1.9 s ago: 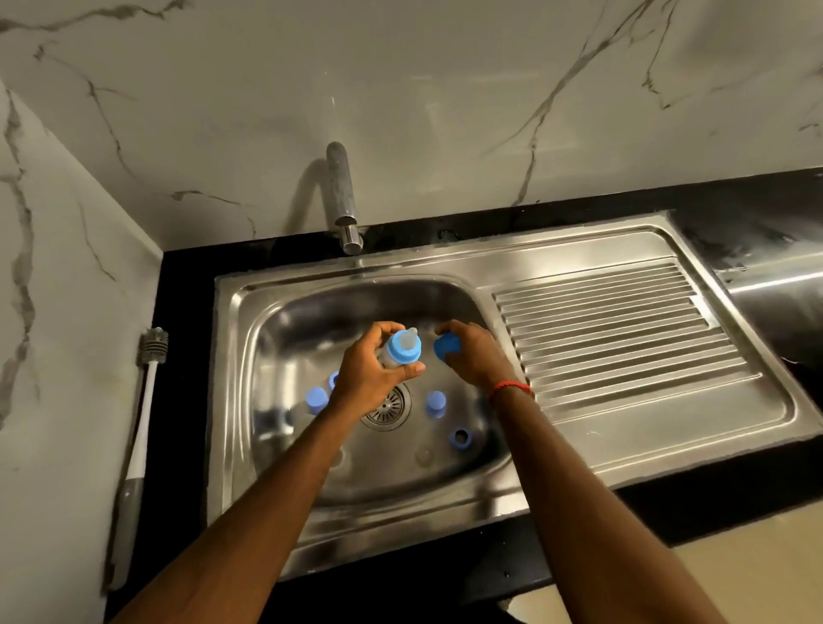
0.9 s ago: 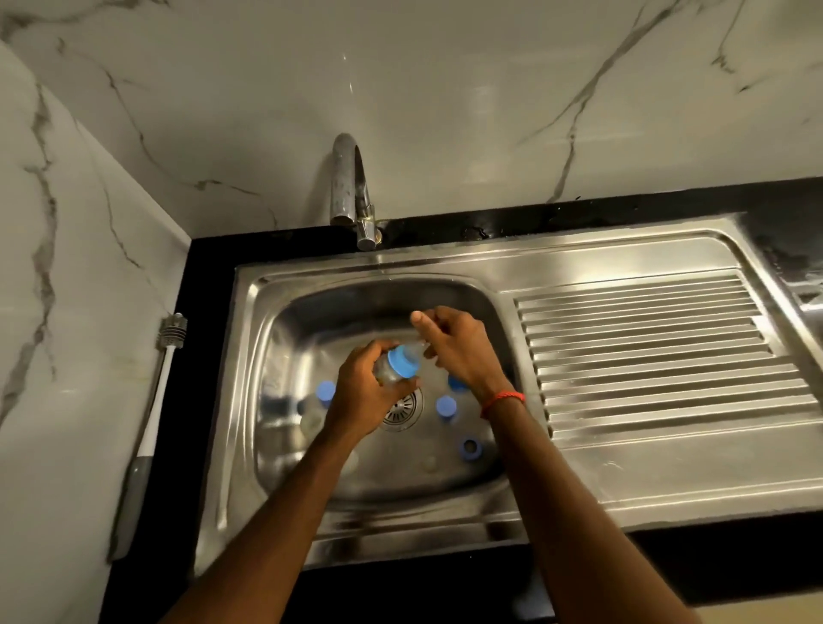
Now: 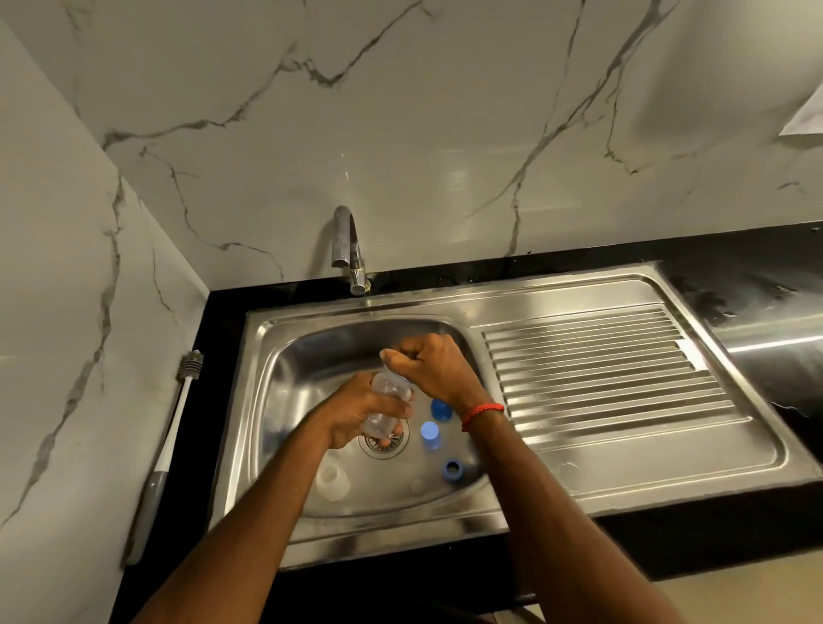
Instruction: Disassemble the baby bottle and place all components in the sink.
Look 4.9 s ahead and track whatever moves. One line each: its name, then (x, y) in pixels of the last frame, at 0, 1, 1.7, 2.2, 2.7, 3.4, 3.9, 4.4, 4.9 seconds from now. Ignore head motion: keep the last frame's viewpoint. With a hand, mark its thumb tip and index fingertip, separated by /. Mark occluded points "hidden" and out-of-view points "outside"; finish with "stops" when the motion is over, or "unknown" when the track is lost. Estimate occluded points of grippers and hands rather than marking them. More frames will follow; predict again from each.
clear baby bottle body with printed design: (385, 404) (359, 400) (356, 390) (349, 392) (344, 391) (332, 378) (341, 374) (341, 363) (344, 367)
light blue screw ring: hidden (407, 369) (378, 358) (375, 369) (375, 364) (354, 353) (366, 354) (376, 334) (401, 343)
clear silicone nipple: hidden (426, 365) (396, 354) (390, 361) hidden hidden hidden (362, 335) (367, 344)
left hand: (413, 416)/(411, 398) (393, 424)/(375, 394) (370, 364)/(370, 356) (368, 370)/(368, 356) (362, 370)/(363, 350) (347, 356)/(349, 343) (360, 353)/(360, 335) (356, 332)/(361, 333) (356, 339)/(365, 340)
right hand: (388, 352)/(402, 373) (405, 390)/(397, 348) (374, 373)/(377, 343) (382, 362)/(374, 346) (383, 356)/(388, 343) (375, 354)/(371, 341) (377, 346)/(381, 332) (360, 353)/(375, 319) (374, 336)/(371, 330)

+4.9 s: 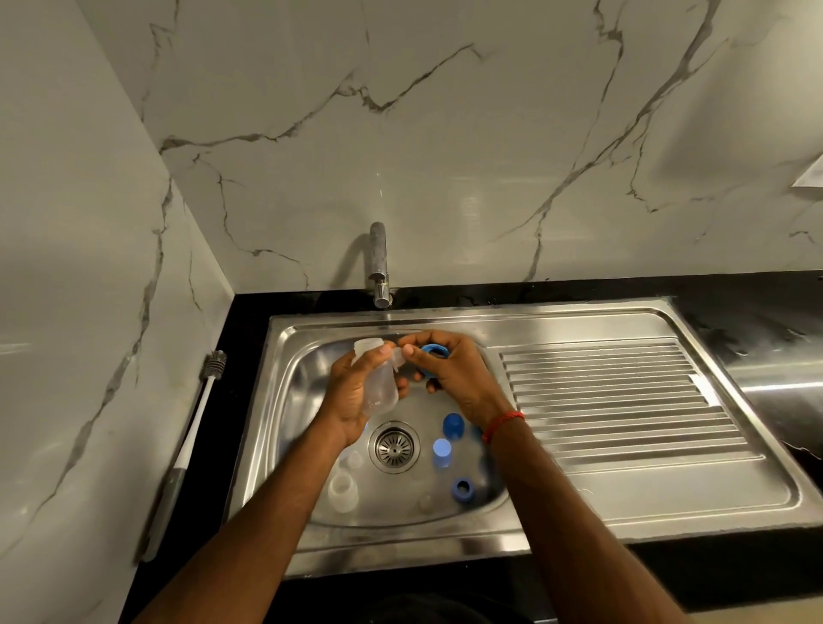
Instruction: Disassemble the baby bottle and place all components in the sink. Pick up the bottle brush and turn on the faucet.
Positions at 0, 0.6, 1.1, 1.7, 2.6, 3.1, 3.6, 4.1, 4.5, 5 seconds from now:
clear baby bottle body with printed design: (377, 376) (376, 396) (386, 381) (390, 384) stops
light blue screw ring: (433, 356) (466, 381) (447, 384) (433, 389) (443, 400) stops
clear silicone nipple: (397, 355) (442, 391) (434, 387) hidden hidden (429, 390) (429, 390) hidden hidden hidden
left hand: (391, 349)/(394, 351) (375, 388)/(378, 374) (397, 390)/(386, 366) (399, 396)/(393, 373) (397, 383)/(384, 356) (400, 390)/(391, 363) (399, 394)/(392, 365) (353, 404)/(340, 368) (304, 405)/(288, 373) (261, 421)/(237, 390)
right hand: (408, 348)/(404, 342) (449, 385)/(447, 375) (440, 387)/(437, 381) (431, 393)/(427, 386) (437, 407)/(443, 388) (437, 412)/(443, 399) (432, 394)/(443, 389) (394, 402)/(406, 389) (347, 399)/(358, 382) (262, 420)/(274, 397)

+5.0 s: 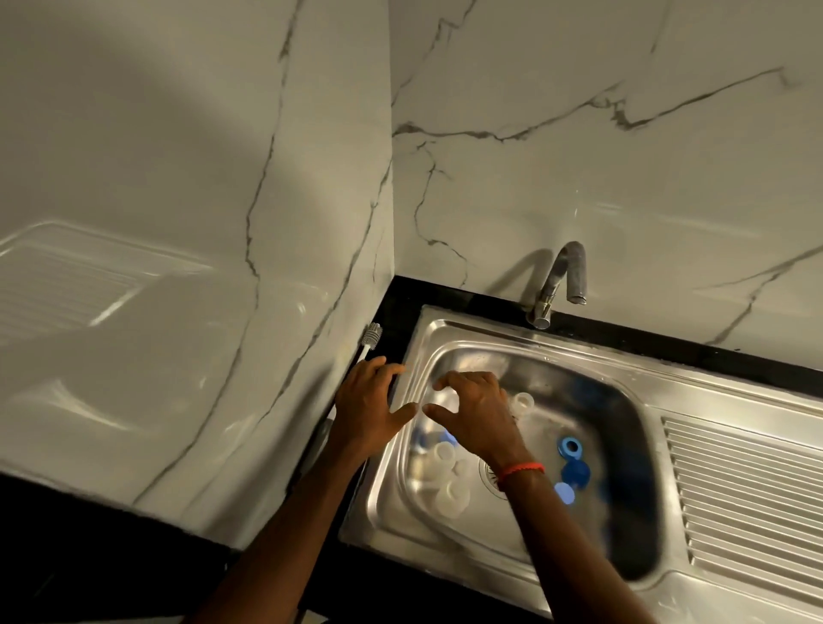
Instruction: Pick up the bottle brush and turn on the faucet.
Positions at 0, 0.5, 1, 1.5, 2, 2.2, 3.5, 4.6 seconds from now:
white and grey bottle brush: (332, 414) (332, 414) (346, 411) (380, 382) (456, 374) (494, 393) (552, 446) (583, 412)
frosted baby bottle body: (440, 461) (440, 461) (440, 461) (440, 461) (440, 461) (440, 461) hidden (550, 400)
left hand: (418, 405)/(400, 368) (382, 410)/(368, 394) (359, 438)/(359, 422) (383, 393)/(386, 383) (459, 400)/(444, 378) (474, 409)/(455, 400) (445, 437)/(459, 442) (553, 357)/(543, 363)
right hand: (424, 406)/(435, 387) (379, 413)/(378, 402) (369, 419)/(367, 409) (389, 380)/(388, 381) (443, 368)/(440, 369) (483, 389)/(477, 386) (533, 435)/(533, 438) (541, 405)/(570, 398)

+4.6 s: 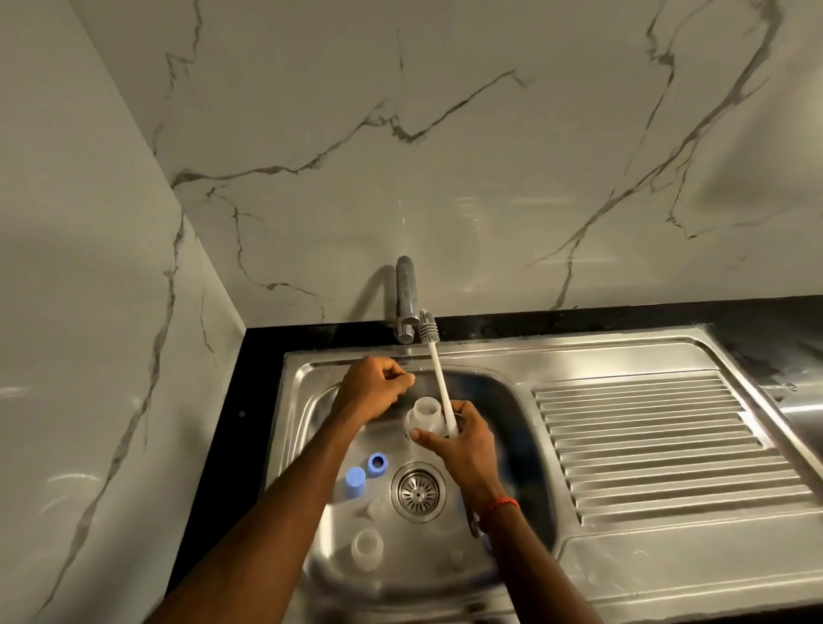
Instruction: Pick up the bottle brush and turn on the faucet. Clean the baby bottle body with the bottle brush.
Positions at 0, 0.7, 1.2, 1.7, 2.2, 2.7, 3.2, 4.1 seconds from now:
white and grey bottle brush: (451, 425) (460, 401) (446, 395) (446, 391) (446, 393) (442, 389) (452, 394) (451, 393)
frosted baby bottle body: (426, 418) (438, 398) (424, 391) (424, 388) (425, 390) (419, 388) (429, 391) (429, 390)
left hand: (414, 377)/(406, 385) (413, 319)/(393, 328) (400, 328)/(391, 335) (398, 327)/(394, 339) (397, 324)/(391, 343) (403, 364)/(407, 387) (408, 329)/(400, 350) (402, 329)/(398, 334)
right hand: (410, 433)/(439, 413) (425, 408)/(450, 392) (412, 403)/(435, 386) (412, 398)/(436, 380) (412, 400)/(436, 382) (405, 397)/(430, 383) (417, 400)/(441, 386) (416, 400)/(441, 386)

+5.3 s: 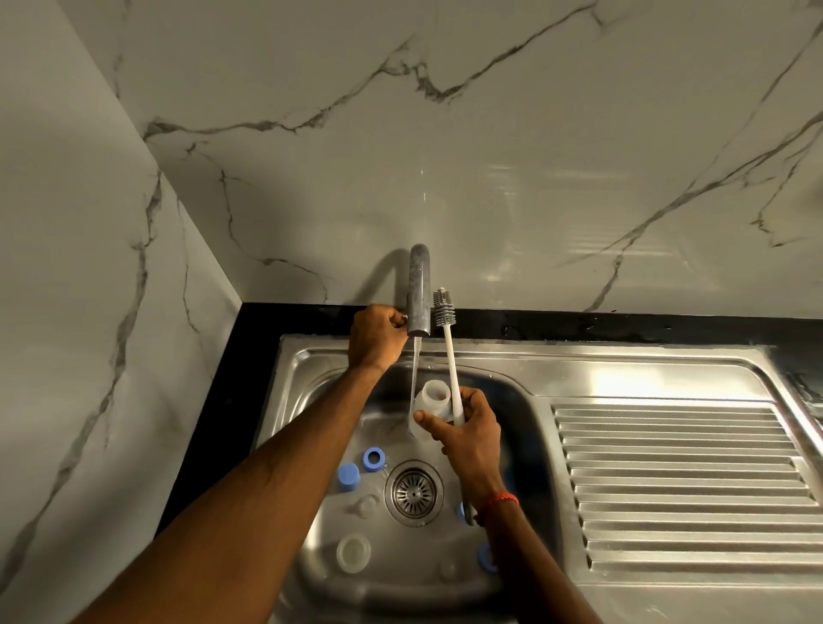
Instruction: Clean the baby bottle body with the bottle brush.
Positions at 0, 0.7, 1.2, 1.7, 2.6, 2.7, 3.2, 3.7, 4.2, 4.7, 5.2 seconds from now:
white and grey bottle brush: (458, 409) (442, 395) (501, 427) (498, 446) (459, 461) (471, 468) (462, 489) (470, 523) (531, 504) (491, 479) (496, 487)
frosted baby bottle body: (432, 404) (410, 388) (392, 366) (358, 387) (349, 422) (342, 419) (324, 421) (331, 400) (322, 394) (356, 426) (348, 427)
left hand: (415, 328)/(407, 333) (401, 368)/(420, 391) (381, 347)/(385, 359) (354, 361)/(352, 363) (351, 389)/(342, 395) (338, 390)/(332, 395) (316, 388)/(312, 391) (321, 364)/(318, 371) (295, 367)/(298, 382) (343, 399)/(344, 407) (319, 399)/(341, 427)
right hand: (417, 415)/(446, 398) (408, 390)/(428, 379) (485, 419)/(484, 420) (479, 446)/(479, 442) (467, 466)/(457, 450) (468, 477)/(471, 461) (453, 502)/(476, 489) (477, 515)/(463, 549) (524, 515)/(517, 506) (483, 488)/(484, 487) (489, 500)/(490, 490)

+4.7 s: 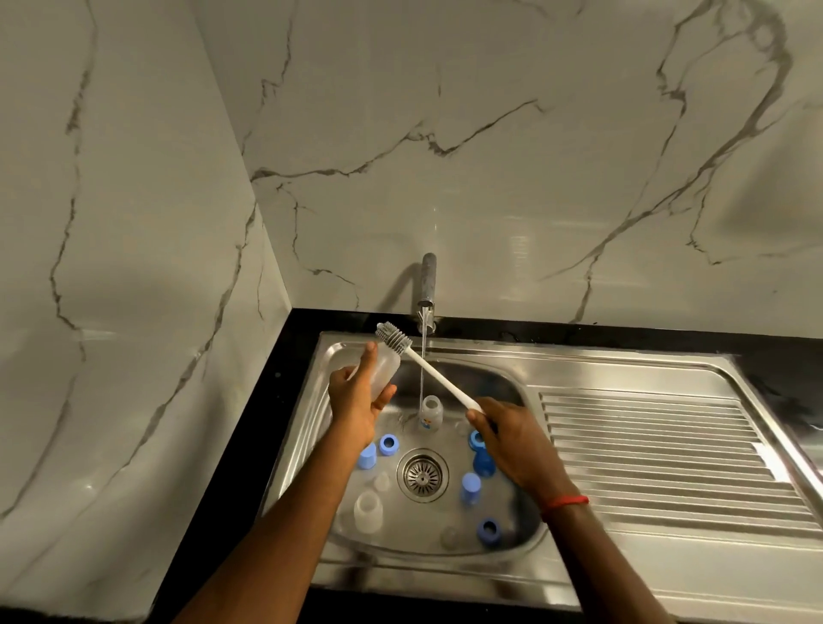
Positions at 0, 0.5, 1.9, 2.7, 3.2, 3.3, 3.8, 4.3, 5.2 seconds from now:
white and grey bottle brush: (476, 409) (480, 419) (487, 402) (489, 404) (482, 398) (471, 390) (484, 404) (486, 405) (482, 395)
frosted baby bottle body: (378, 371) (373, 371) (383, 372) (397, 380) (389, 374) (393, 372) (401, 386) (401, 390) (389, 363)
left hand: (371, 341)/(370, 363) (354, 346)/(367, 373) (397, 354)/(388, 359) (389, 358)/(397, 364) (412, 367)/(397, 363) (398, 356)/(401, 362) (411, 365)/(408, 371) (397, 366)/(410, 376) (379, 343)/(410, 364)
right hand: (469, 411)/(472, 420) (474, 422)/(477, 427) (487, 408)/(481, 397) (492, 413)/(489, 399) (481, 406)/(479, 392) (473, 400)/(470, 386) (484, 410)/(479, 395) (488, 412)/(484, 397) (483, 404)/(477, 390)

